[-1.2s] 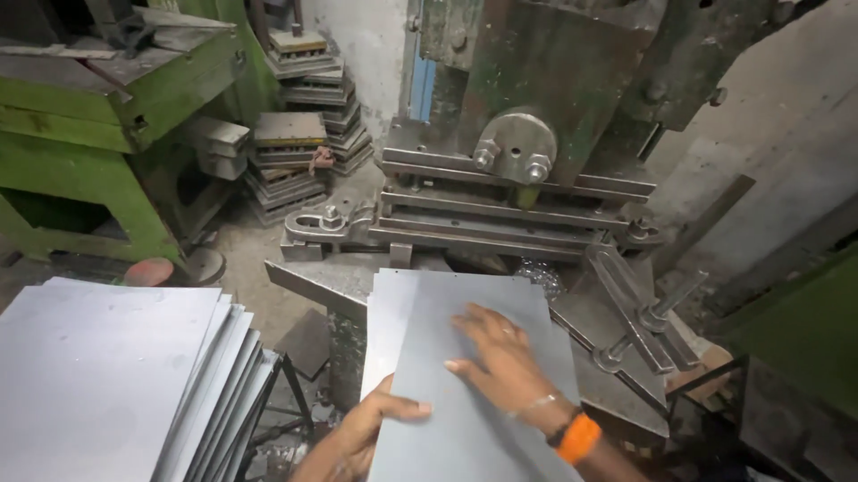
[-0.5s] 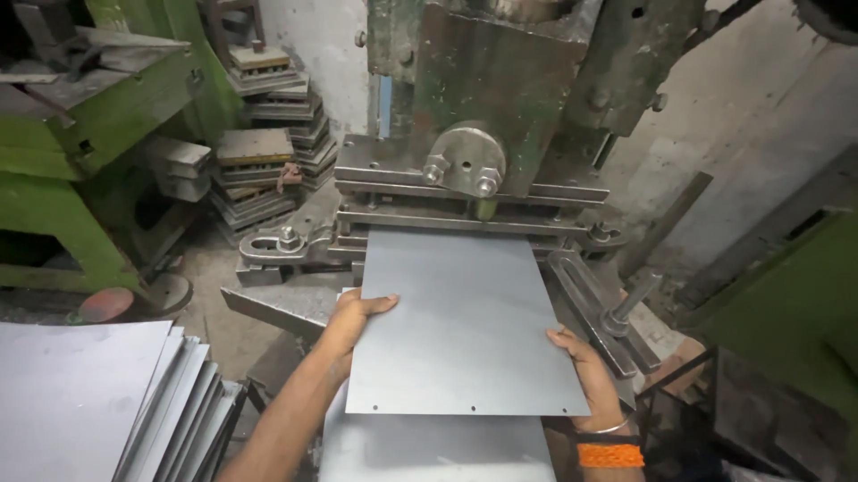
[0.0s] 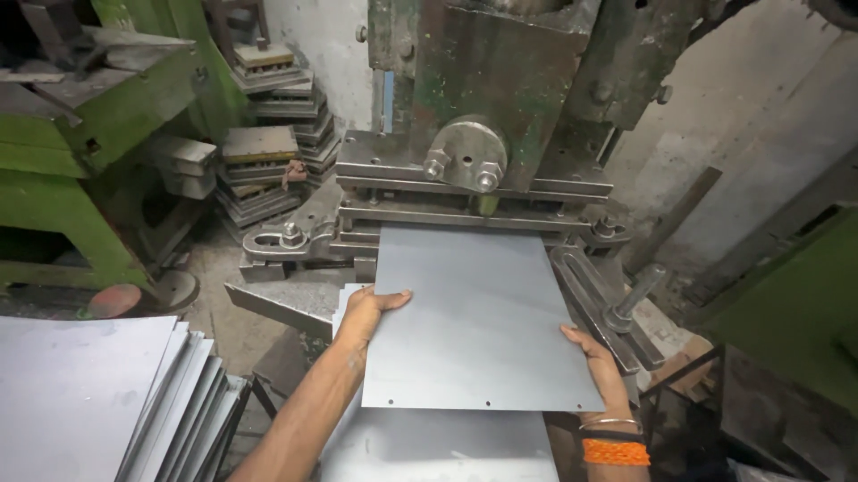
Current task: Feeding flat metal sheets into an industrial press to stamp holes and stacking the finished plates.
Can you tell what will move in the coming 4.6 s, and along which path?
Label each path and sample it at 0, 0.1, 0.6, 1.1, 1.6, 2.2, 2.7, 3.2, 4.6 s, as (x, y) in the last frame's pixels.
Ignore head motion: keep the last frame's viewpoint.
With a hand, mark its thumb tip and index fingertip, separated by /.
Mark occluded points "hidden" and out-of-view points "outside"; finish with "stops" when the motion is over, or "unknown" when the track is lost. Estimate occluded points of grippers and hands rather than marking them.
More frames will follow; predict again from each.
grey metal sheet: (473, 315) (471, 314) (466, 321) (437, 351) (58, 420) stops
grey metal sheet: (442, 443) (442, 443) (442, 443) (442, 443) (442, 443) (330, 380) (466, 321) (468, 319) (459, 350)
left hand: (404, 300)/(401, 291) (402, 299)/(400, 291) (400, 300)/(401, 291) (388, 331)/(384, 310) (64, 355)/(8, 325) (231, 387)/(200, 360) (396, 327)/(397, 306) (400, 321)/(400, 308) (336, 323)/(396, 326)
right hand: (571, 337)/(561, 332) (570, 334)/(561, 330) (571, 340)/(559, 329) (538, 360)/(536, 334) (330, 406)/(333, 370) (418, 392)/(435, 371) (563, 340)/(551, 322) (563, 354)/(554, 326) (536, 356)/(542, 330)

